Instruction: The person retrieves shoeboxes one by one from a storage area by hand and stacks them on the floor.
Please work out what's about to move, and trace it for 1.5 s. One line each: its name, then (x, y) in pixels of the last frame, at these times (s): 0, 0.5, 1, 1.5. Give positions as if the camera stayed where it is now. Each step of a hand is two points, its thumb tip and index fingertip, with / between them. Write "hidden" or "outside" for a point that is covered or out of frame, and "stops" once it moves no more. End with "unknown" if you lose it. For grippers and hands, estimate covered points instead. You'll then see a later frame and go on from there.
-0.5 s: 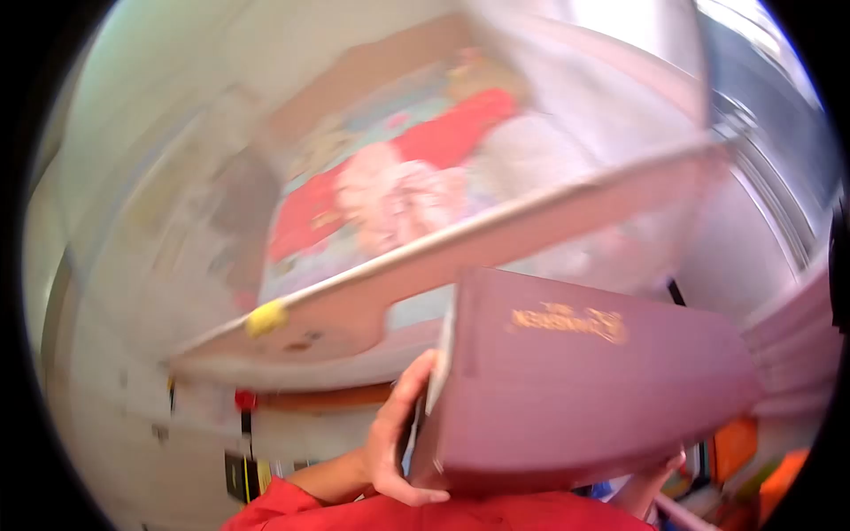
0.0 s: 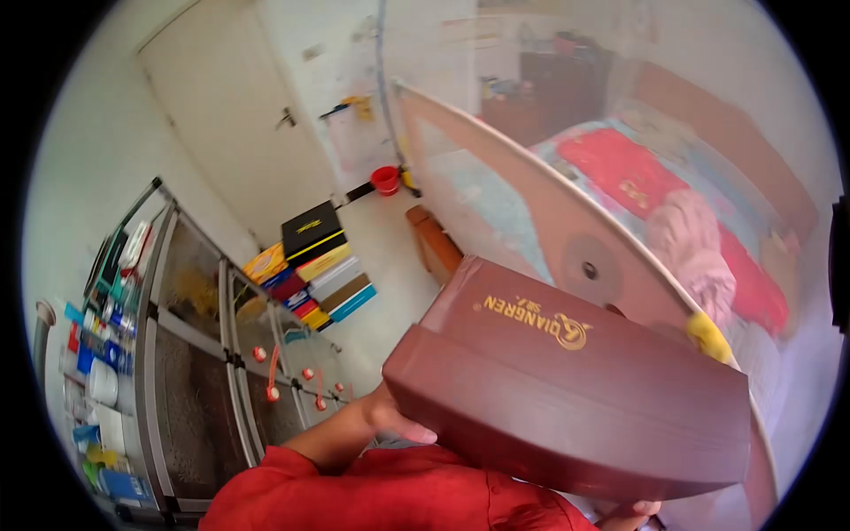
maroon shoebox with gold lettering: (564, 385) (422, 310) (343, 249) (312, 225)
left hand: (418, 443)/(454, 399) (322, 359)/(332, 322) (285, 257)/(294, 261) (273, 234)/(277, 244)
right hand: (639, 473)/(644, 444) (551, 349)/(543, 316) (409, 240)/(413, 246) (348, 214)/(354, 217)

